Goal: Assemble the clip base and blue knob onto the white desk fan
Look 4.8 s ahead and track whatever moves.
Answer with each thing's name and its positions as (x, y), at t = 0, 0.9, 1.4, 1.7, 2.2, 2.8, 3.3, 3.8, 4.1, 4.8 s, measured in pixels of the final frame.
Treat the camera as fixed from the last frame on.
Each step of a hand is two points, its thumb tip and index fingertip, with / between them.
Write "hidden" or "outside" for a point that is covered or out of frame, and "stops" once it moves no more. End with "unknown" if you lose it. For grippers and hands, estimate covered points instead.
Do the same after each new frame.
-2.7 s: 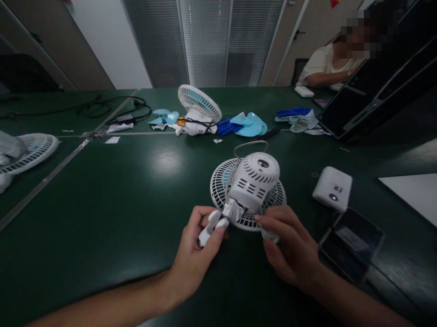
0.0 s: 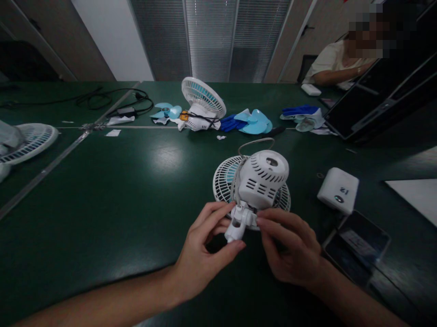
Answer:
right hand: (267, 230)/(257, 222) (260, 224)/(260, 213) (261, 224)/(259, 215) (261, 221)/(257, 215) (257, 226)/(258, 222) (257, 222)/(253, 216) (258, 222)/(255, 216) (259, 225)/(252, 219) (261, 227)/(252, 222) (263, 226)/(252, 222)

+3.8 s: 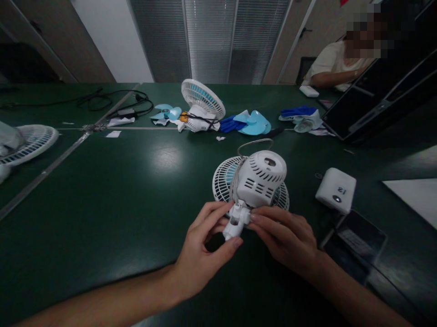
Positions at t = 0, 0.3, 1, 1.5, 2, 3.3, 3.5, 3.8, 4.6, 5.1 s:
white desk fan head: (255, 185) (254, 186) (255, 186) (254, 187) (214, 175) (102, 137) (101, 138) (101, 137) (126, 137) (221, 169)
white plastic hinge bracket: (235, 223) (235, 224) (234, 223) (229, 222) (176, 167) (62, 149) (62, 150) hidden hidden hidden
left hand: (239, 240)/(237, 206) (241, 242)/(239, 207) (240, 240)/(238, 206) (231, 236)/(235, 199) (181, 170)/(185, 163) (83, 150)/(59, 142) (79, 149)/(63, 142) (91, 148)/(74, 140) (128, 153)/(123, 150) (215, 194)/(213, 190)
right hand: (258, 224)/(251, 218) (260, 225)/(251, 221) (262, 225)/(251, 221) (253, 230)/(251, 232) (256, 234)/(253, 236) (254, 232)/(250, 235) (254, 232)/(250, 235) (254, 231)/(249, 234) (251, 233)/(247, 235) (241, 243)/(229, 229)

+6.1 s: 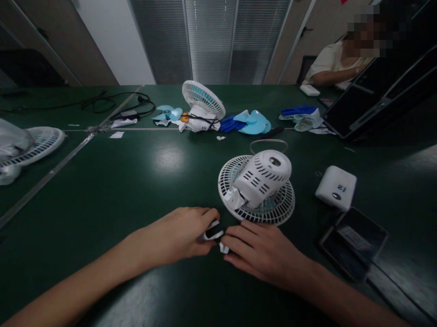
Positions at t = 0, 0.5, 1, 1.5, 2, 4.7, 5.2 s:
white plastic hinge bracket: (212, 233) (217, 206) (227, 211) (233, 211) (241, 221) (235, 213) (235, 213)
white knob with screw: (224, 247) (247, 237) (258, 217) (248, 211) (254, 217) (246, 210) (245, 210)
left hand: (211, 245)/(212, 234) (224, 215)/(225, 199) (236, 227)/(233, 204) (238, 222)/(236, 203) (241, 234)/(244, 208) unknown
right hand: (228, 256)/(222, 243) (250, 242)/(246, 232) (259, 222)/(261, 212) (256, 219)/(249, 211) (253, 217)/(260, 221) (252, 219)/(250, 212) (249, 216)/(251, 220)

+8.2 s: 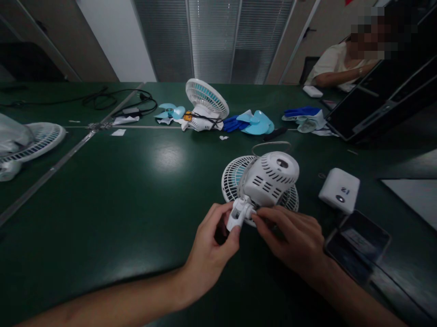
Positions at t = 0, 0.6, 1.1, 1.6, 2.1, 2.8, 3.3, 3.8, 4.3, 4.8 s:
white desk fan head: (264, 184) (262, 184) (263, 183) (262, 184) (262, 184) (263, 185) (262, 185) (263, 185) (265, 186) (200, 170)
white plastic hinge bracket: (236, 216) (235, 214) (240, 214) (236, 213) (236, 215) (235, 215) (236, 216) (235, 216) (238, 213) (160, 159)
left hand: (240, 227)/(240, 208) (237, 224)/(240, 205) (241, 230)/(239, 204) (236, 225)/(238, 204) (236, 225)/(238, 205) (236, 225)/(238, 206) (236, 226)/(239, 205) (236, 227)/(238, 206) (246, 223)/(251, 199) (168, 163)/(165, 152)
right hand: (257, 216)/(257, 216) (265, 220)/(250, 219) (256, 219)/(253, 209) (256, 219)/(257, 221) (258, 217)/(261, 222) (266, 221)/(265, 222) (264, 220)/(262, 218) (262, 217)/(266, 225) (269, 221)/(273, 238) (270, 218)/(274, 238)

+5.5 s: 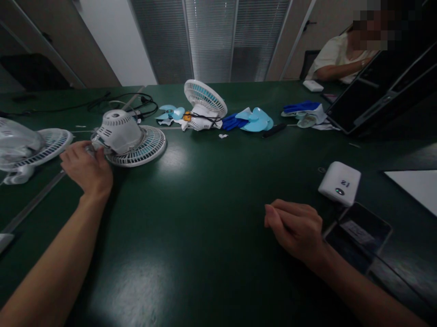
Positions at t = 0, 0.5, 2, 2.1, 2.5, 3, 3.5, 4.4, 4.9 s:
white desk fan head: (128, 139) (128, 138) (249, 185) stops
white plastic hinge bracket: (91, 149) hidden hidden hidden hidden (229, 251) (210, 215) (194, 207) (210, 208)
white knob with screw: hidden (197, 183) (197, 183) (197, 183) (215, 210) (247, 260) (270, 229) (247, 217) (245, 218)
left hand: (105, 149)/(90, 143) (107, 150)/(90, 146) (167, 169)/(161, 154) unknown
right hand: (266, 209)/(270, 228) (266, 208)/(270, 227) (262, 211)/(267, 228) (262, 211)/(267, 229) (263, 211)/(266, 228) (255, 266)/(241, 251) (266, 230)/(263, 223) (246, 224)/(247, 215) (243, 225)/(247, 218)

